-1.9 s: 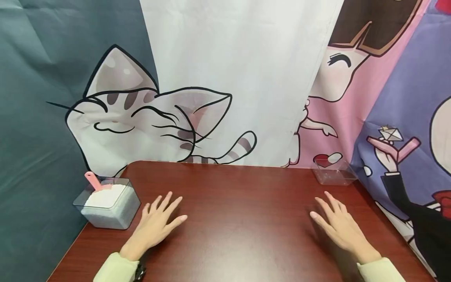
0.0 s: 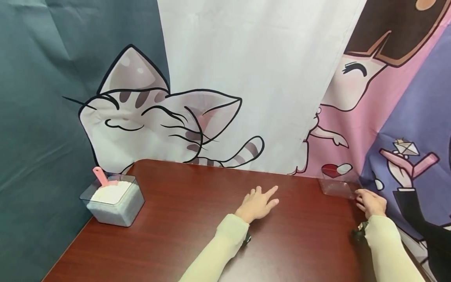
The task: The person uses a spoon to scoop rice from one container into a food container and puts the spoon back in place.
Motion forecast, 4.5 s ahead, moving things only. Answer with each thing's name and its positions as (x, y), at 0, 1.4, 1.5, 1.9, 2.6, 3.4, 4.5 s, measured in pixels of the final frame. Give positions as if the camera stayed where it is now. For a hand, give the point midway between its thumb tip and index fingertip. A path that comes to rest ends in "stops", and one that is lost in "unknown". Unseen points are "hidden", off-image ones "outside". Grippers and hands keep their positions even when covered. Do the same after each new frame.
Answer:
clear shallow food container: hidden (254, 212) (254, 213) (275, 224) (293, 227) stops
gray translucent rice container: (113, 201) (113, 201) (113, 201) (113, 201) (113, 201) (114, 201) (152, 206)
left hand: (277, 195) (234, 206) (236, 209) (227, 210) (141, 208) (81, 195) (129, 201)

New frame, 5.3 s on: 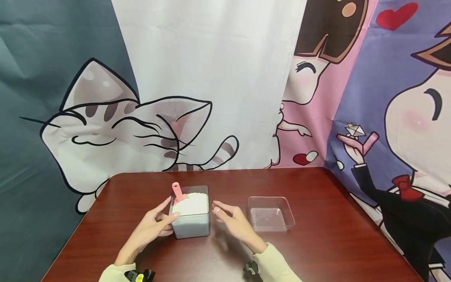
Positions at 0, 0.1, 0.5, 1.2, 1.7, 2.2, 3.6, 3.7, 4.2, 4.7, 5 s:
gray translucent rice container: (190, 212) (194, 212) (198, 212) stops
pink plastic scoop: (178, 193) (178, 193) (178, 193) (178, 193) (178, 193) (187, 191) (209, 187) (209, 188) (210, 194) stops
left hand: (172, 207) (176, 207) (182, 207) (184, 207) (182, 203) stops
right hand: (213, 206) (214, 205) (217, 205) (220, 208) (192, 191) (186, 188) (219, 174) (219, 176) (223, 186) (223, 189) (226, 188)

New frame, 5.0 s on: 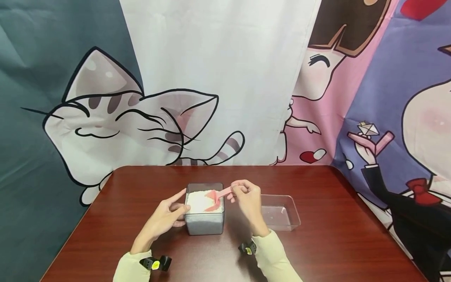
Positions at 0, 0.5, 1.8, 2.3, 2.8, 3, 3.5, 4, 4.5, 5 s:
pink plastic scoop: (216, 197) (218, 196) (218, 193) (218, 192) (220, 191) (226, 191) (247, 188) (272, 188) (283, 197) (279, 200)
right hand: (231, 187) (236, 184) (240, 183) (240, 183) (244, 181) (249, 181) (272, 179) (296, 179) (305, 186) (300, 189)

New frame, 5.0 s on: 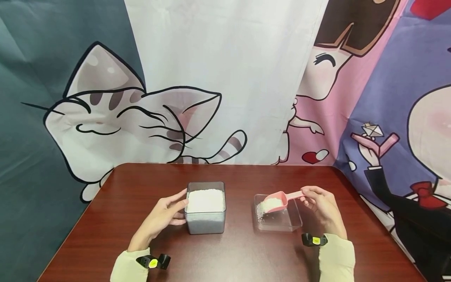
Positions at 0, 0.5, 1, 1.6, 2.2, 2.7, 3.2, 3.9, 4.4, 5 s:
pink plastic scoop: (281, 201) (281, 201) (281, 195) (271, 189) (249, 187) (245, 184) (221, 188) (208, 194) (210, 194) (215, 194)
right hand: (303, 190) (298, 188) (302, 184) (294, 180) (273, 180) (269, 175) (242, 177) (225, 186) (232, 187) (237, 188)

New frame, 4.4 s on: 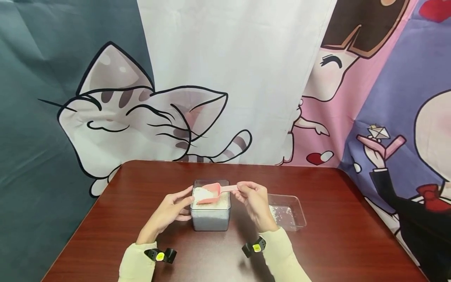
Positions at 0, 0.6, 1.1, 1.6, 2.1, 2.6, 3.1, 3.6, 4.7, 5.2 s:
pink plastic scoop: (215, 192) (220, 192) (229, 189) (243, 185) (263, 187) (287, 192) (296, 199) (292, 201) (293, 199) (292, 194)
right hand: (237, 186) (242, 186) (252, 184) (268, 181) (288, 180) (311, 184) (319, 191) (314, 191) (313, 186) (316, 185)

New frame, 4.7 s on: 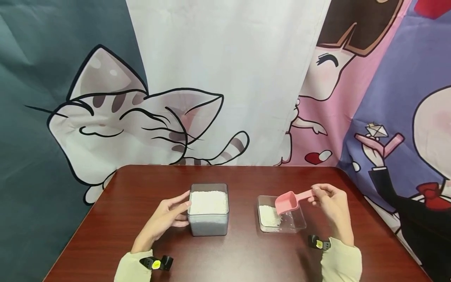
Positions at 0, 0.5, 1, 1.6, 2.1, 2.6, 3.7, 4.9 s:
pink plastic scoop: (292, 201) (291, 196) (290, 196) (284, 189) (275, 185) (242, 187) (220, 197) (216, 199)
right hand: (312, 187) (316, 186) (314, 185) (310, 182) (301, 180) (266, 176) (230, 182) (232, 188)

